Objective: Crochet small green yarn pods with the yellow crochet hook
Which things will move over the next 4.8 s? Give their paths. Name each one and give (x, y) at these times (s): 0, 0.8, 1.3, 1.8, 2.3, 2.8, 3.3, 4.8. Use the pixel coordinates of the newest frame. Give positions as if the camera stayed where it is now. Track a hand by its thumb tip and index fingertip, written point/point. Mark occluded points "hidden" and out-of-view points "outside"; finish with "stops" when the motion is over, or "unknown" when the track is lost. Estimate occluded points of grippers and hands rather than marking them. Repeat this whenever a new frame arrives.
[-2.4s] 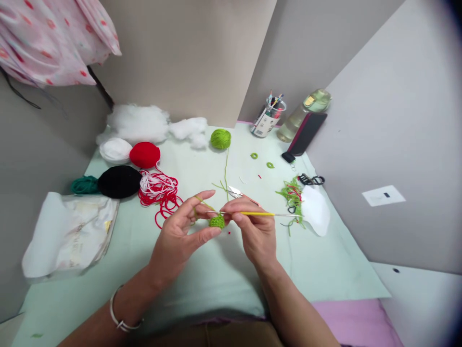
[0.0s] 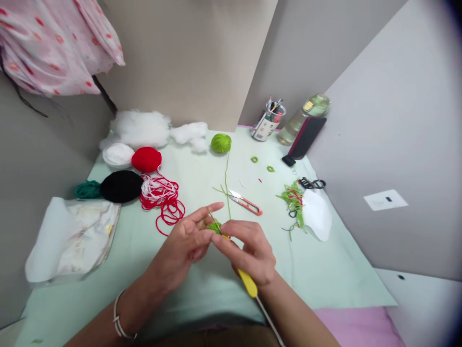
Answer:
yellow crochet hook: (245, 277) (259, 215) (264, 224) (254, 219) (257, 210) (256, 223) (246, 211) (246, 223)
left hand: (219, 228)/(221, 205) (219, 228)/(218, 201) (211, 218)/(217, 202) (222, 233)/(220, 207) (222, 239)/(225, 213) (217, 236)/(225, 219) (222, 234)/(220, 209) (214, 222)/(212, 203)
right hand: (221, 240)/(210, 235) (235, 219)/(224, 220) (239, 217)/(232, 213) (233, 218)/(225, 220) (239, 216)/(230, 222) (233, 228)/(222, 238) (230, 217)/(219, 224) (215, 226)/(221, 226)

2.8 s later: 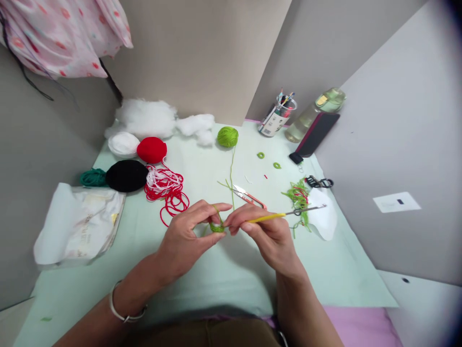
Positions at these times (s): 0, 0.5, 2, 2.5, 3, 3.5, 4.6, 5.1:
yellow crochet hook: (266, 218) (254, 205) (254, 218) (263, 216) (267, 217) (277, 202) (257, 275) (254, 278)
small green crocheted pod: (217, 227) (217, 227) (220, 223) (221, 221) (223, 224) (226, 232) (216, 221) (225, 232)
left hand: (222, 230)/(231, 212) (228, 228)/(227, 202) (221, 215)/(218, 196) (223, 224)/(215, 192) (222, 229)/(217, 196) (224, 235)/(230, 208) (218, 223)/(218, 206) (231, 237)/(222, 199)
right hand: (241, 221)/(229, 231) (238, 211)/(226, 218) (222, 219)/(228, 219) (235, 215)/(228, 213) (244, 215)/(234, 214) (263, 210)/(249, 218) (230, 232)/(212, 232) (228, 239)/(218, 237)

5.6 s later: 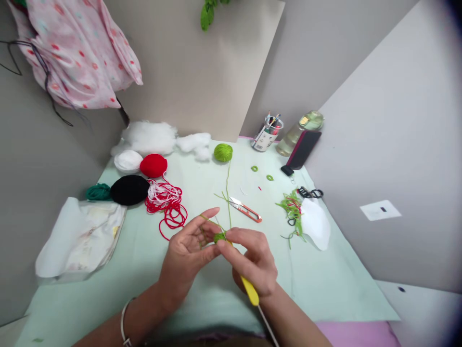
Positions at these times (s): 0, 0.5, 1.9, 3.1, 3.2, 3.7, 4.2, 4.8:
yellow crochet hook: (248, 285) (274, 246) (266, 242) (257, 230) (258, 226) (253, 246) (249, 259) (264, 210)
small green crocheted pod: (219, 238) (215, 230) (216, 230) (219, 232) (221, 232) (221, 236) (217, 229) (217, 233)
left hand: (227, 244)/(216, 212) (218, 233)/(214, 204) (219, 230)/(215, 203) (224, 233)/(220, 211) (225, 234)/(222, 211) (223, 233)/(220, 203) (221, 226)/(220, 204) (217, 225)/(226, 213)
right hand: (225, 249)/(209, 245) (243, 235)/(232, 232) (239, 232)/(227, 228) (232, 225)/(223, 225) (234, 223)/(227, 221) (231, 229)/(221, 223) (225, 234)/(219, 228) (249, 212)/(242, 216)

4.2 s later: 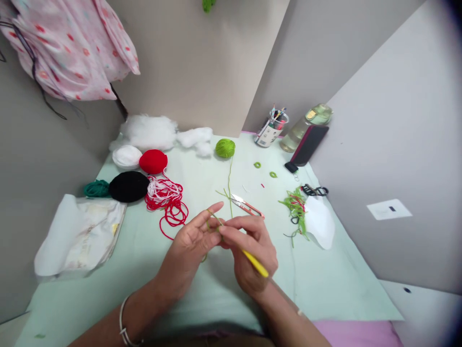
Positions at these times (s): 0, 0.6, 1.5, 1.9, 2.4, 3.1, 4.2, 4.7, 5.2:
yellow crochet hook: (254, 262) (270, 211) (258, 211) (260, 213) (260, 222) (247, 260) (254, 238) (236, 275) (267, 241)
small green crocheted pod: (219, 229) (219, 234) (216, 237) (216, 239) (214, 236) (210, 230) (210, 224) (213, 227) (215, 228)
left hand: (224, 227)/(223, 202) (220, 226)/(230, 212) (228, 243)/(227, 222) (229, 244)/(229, 217) (223, 239)/(227, 217) (219, 229)/(221, 212) (216, 226)/(213, 207) (222, 232)/(214, 214) (219, 227)/(220, 207)
right hand: (228, 235)/(222, 230) (254, 212)/(246, 216) (244, 215)/(237, 223) (244, 221)/(236, 228) (240, 228)/(228, 231) (225, 241)/(212, 238) (228, 229)/(216, 229) (225, 242)/(212, 232) (239, 229)/(229, 226)

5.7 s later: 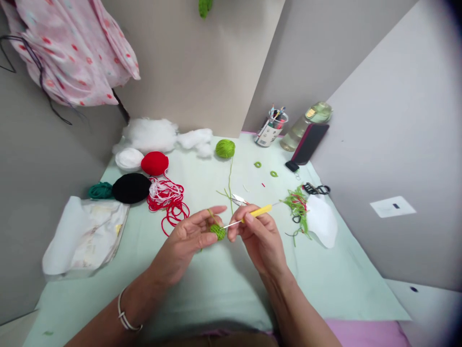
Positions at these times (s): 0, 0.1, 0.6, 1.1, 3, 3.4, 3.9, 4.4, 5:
yellow crochet hook: (258, 212) (259, 216) (258, 221) (263, 207) (256, 279) (276, 238) (271, 214) (262, 225) (264, 219)
small green crocheted pod: (217, 231) (219, 230) (218, 227) (247, 239) (228, 229) (222, 229) (218, 238) (222, 233) (220, 232)
left hand: (220, 232)/(223, 208) (222, 229)/(222, 204) (221, 226)/(207, 194) (178, 195)/(177, 203) (230, 226)/(230, 205) (224, 227)/(228, 204) (221, 238)/(231, 218) (230, 236)/(226, 208) (223, 235)/(226, 212)
right hand: (245, 214)/(237, 221) (240, 218)/(232, 221) (236, 219)/(227, 219) (257, 211)/(247, 220) (230, 237)/(224, 232) (244, 227)/(239, 225) (254, 215)/(246, 220) (238, 223)/(227, 223) (245, 219)/(234, 222)

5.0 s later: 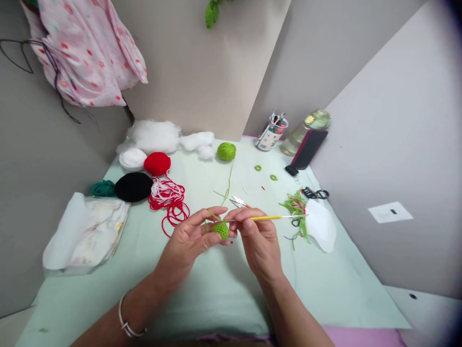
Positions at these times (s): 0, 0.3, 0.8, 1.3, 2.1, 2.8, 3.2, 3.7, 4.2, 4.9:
yellow crochet hook: (263, 218) (263, 215) (268, 215) (264, 233) (254, 282) (252, 212) (254, 260) (272, 220) (258, 227) (258, 214)
small green crocheted pod: (220, 230) (219, 234) (219, 238) (219, 239) (219, 230) (217, 230) (220, 230) (215, 227) (219, 231) (217, 240)
left hand: (224, 232)/(226, 211) (230, 242)/(229, 214) (227, 246)/(235, 220) (225, 243)/(235, 219) (224, 232)/(227, 211) (220, 233)/(224, 211) (225, 227)/(229, 211) (215, 224)/(225, 211) (227, 235)/(225, 211) (228, 247)/(231, 221)
right hand: (245, 218)/(235, 221) (247, 216)/(238, 223) (252, 223)/(242, 230) (237, 237)/(227, 240) (230, 244)/(219, 240) (245, 211)/(235, 216) (231, 234)/(223, 227) (250, 217)/(241, 218) (234, 224)/(224, 223) (243, 222)/(235, 228)

